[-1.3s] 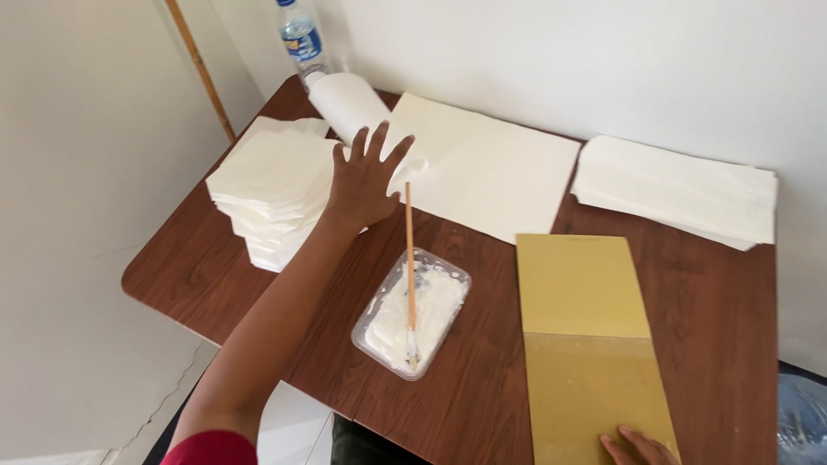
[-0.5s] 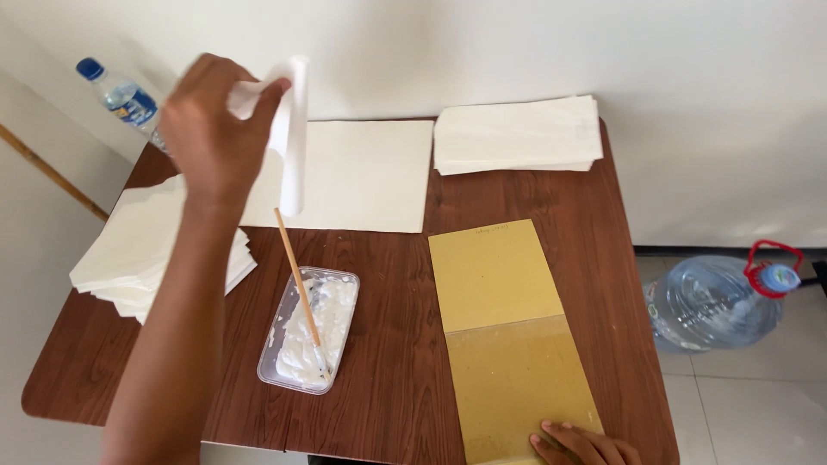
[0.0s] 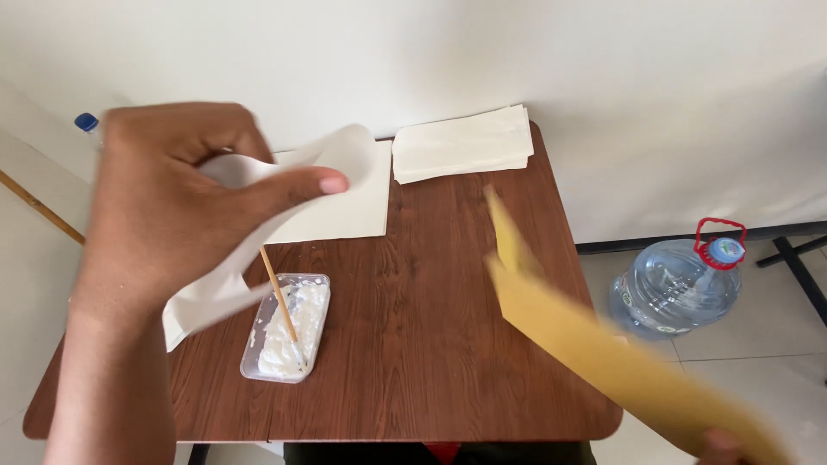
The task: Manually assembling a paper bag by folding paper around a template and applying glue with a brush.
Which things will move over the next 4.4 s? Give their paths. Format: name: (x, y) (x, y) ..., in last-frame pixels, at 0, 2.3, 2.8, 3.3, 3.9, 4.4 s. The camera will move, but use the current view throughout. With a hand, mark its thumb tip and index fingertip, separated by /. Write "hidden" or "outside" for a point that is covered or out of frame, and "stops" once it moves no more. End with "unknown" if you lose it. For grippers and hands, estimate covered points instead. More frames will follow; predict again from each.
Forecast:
white paper sheet: (265, 230) (447, 298) (416, 341) (434, 331) (414, 336) (410, 336)
yellow cardboard template: (569, 329) hidden (509, 269) (480, 273) (441, 279) (420, 298)
left hand: (342, 178)/(241, 200) (396, 257)/(400, 235) (414, 321)/(450, 302) (505, 378)/(483, 298) (495, 414)/(489, 318) (500, 409)/(496, 325)

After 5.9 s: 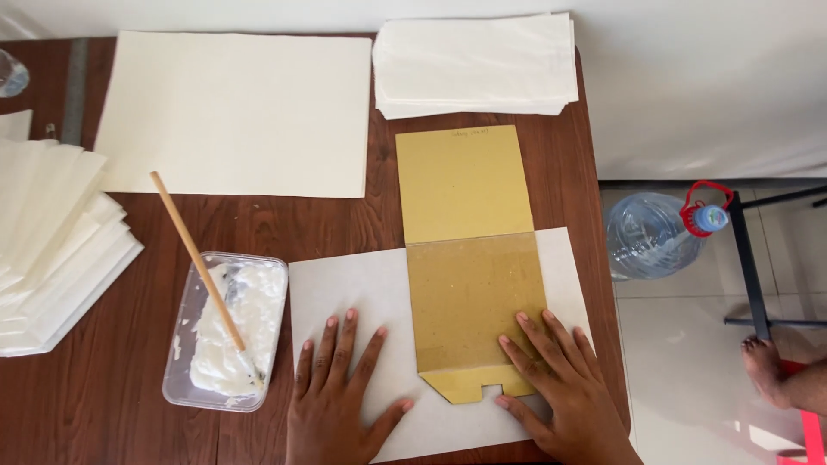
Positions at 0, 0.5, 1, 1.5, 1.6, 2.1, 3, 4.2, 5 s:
left hand: (410, 397)/(380, 326) (410, 388)/(383, 318) (407, 385)/(381, 315) (405, 387)/(380, 316) (404, 387)/(378, 316) (398, 386)/(374, 314) (400, 386)/(374, 315) (376, 450)/(311, 413) (376, 409)/(275, 419)
right hand: (501, 397)/(502, 336) (507, 396)/(514, 342) (515, 403)/(518, 349) (516, 399)/(523, 348) (516, 399)/(522, 347) (514, 396)/(520, 347) (514, 396)/(524, 354) (524, 401)/(527, 358) (535, 413)/(536, 368)

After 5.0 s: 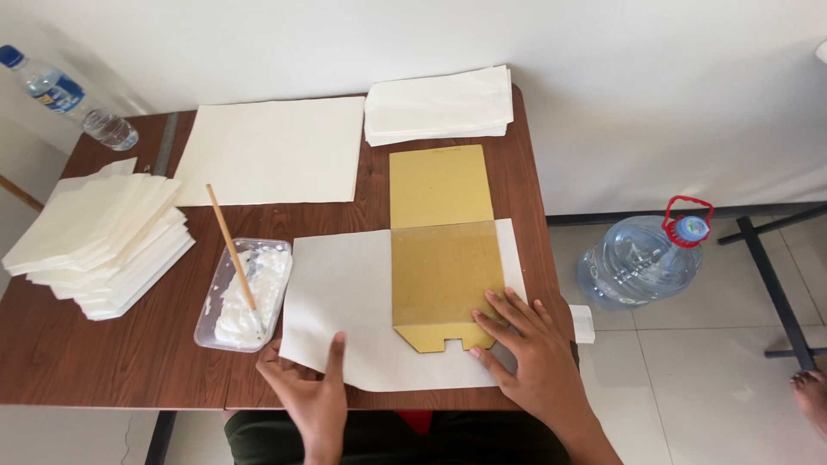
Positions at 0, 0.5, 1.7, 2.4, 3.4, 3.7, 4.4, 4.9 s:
white paper sheet: (381, 310) (432, 292) (452, 305) (446, 301) (440, 286) (449, 277) (451, 300) (454, 310)
yellow cardboard template: (445, 240) (445, 240) (445, 240) (445, 240) (427, 213) stops
left hand: (341, 336)/(269, 351) (439, 363)/(451, 364) (442, 330)/(448, 265) (446, 326)/(447, 253) (413, 275)/(423, 240) (413, 277)/(427, 240) (412, 274)/(424, 235) (432, 284)/(435, 234)
right hand: (474, 351)/(475, 314) (479, 347)/(475, 312) (494, 341)/(480, 333) (481, 340)/(471, 317) (427, 334)/(405, 321) (403, 376)/(373, 324) (433, 420)/(395, 386) (490, 274)/(482, 244)

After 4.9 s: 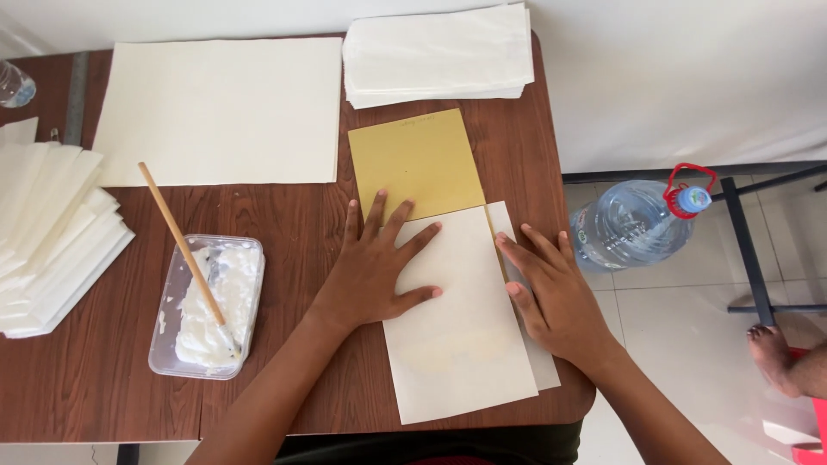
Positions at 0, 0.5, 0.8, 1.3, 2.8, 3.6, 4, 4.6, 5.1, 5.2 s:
white paper sheet: (460, 316) (461, 316) (459, 317) (459, 320) (453, 299) (428, 334) stops
yellow cardboard template: (424, 194) (422, 189) (423, 193) (421, 195) (418, 194) (399, 206) stops
left hand: (437, 291)/(438, 228) (445, 292)/(441, 223) (446, 293)/(442, 223) (457, 292)/(458, 226) (447, 285)/(455, 227) (429, 294)/(435, 243) (426, 296)/(432, 247) (434, 292)/(435, 244) stops
right hand: (508, 283)/(496, 243) (491, 288)/(484, 262) (489, 287)/(485, 261) (494, 279)/(486, 256) (468, 418)/(434, 365) (494, 309)/(479, 281) (494, 303)/(478, 280) (490, 309)/(479, 286) (480, 344)/(473, 314) (474, 350)/(466, 321)

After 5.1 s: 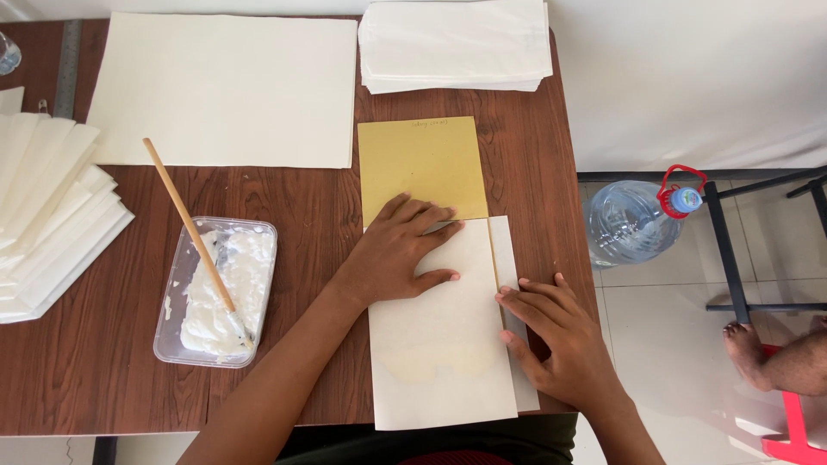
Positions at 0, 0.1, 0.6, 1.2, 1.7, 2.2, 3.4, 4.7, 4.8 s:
wooden glue brush: (199, 242) (199, 242) (199, 242) (199, 242) (199, 242) (199, 242) (85, 232) (626, 194) (637, 194)
left hand: (460, 276)/(459, 225) (459, 276)/(459, 226) (427, 314)/(424, 271) (431, 389)/(432, 300) (407, 307)/(426, 265) (407, 308)/(426, 266) (431, 335)/(435, 281) (441, 299)/(434, 244) (449, 289)/(436, 246)
right hand: (505, 331)/(498, 301) (498, 338)/(491, 308) (497, 337)/(491, 313) (501, 332)/(494, 310) (481, 319)/(481, 298) outside/(371, 432) (15, 228)/(92, 228) (702, 190)/(658, 204) (681, 194)/(658, 204)

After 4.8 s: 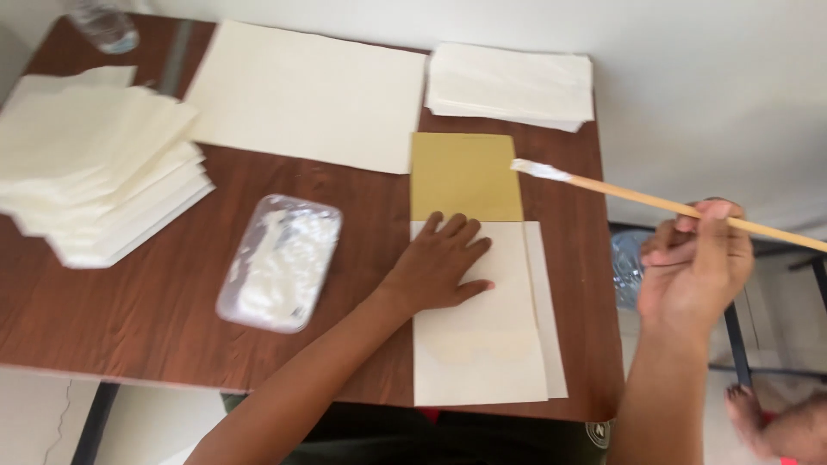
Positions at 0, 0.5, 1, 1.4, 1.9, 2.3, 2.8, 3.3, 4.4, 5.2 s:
wooden glue brush: (678, 207) (698, 283) (658, 293) (653, 288) (682, 259) (627, 200) (642, 263) (649, 252) (648, 237) (463, 186)
left hand: (491, 286)/(482, 247) (507, 275)/(509, 219) (509, 288)/(507, 212) (505, 311)/(504, 214) (499, 321)/(499, 224) (508, 317)/(504, 218) (500, 275)/(503, 227) (506, 286)/(505, 228) (507, 322)/(504, 226) (503, 304)/(501, 231)
right hand: (719, 205)/(696, 216) (685, 263)/(681, 265) (633, 267)/(623, 276) (630, 267)/(620, 274) (652, 233)/(626, 261) (598, 194)/(599, 209) (604, 243)/(600, 250) (615, 234)/(606, 247) (602, 223)/(597, 234) (438, 193)/(437, 197)

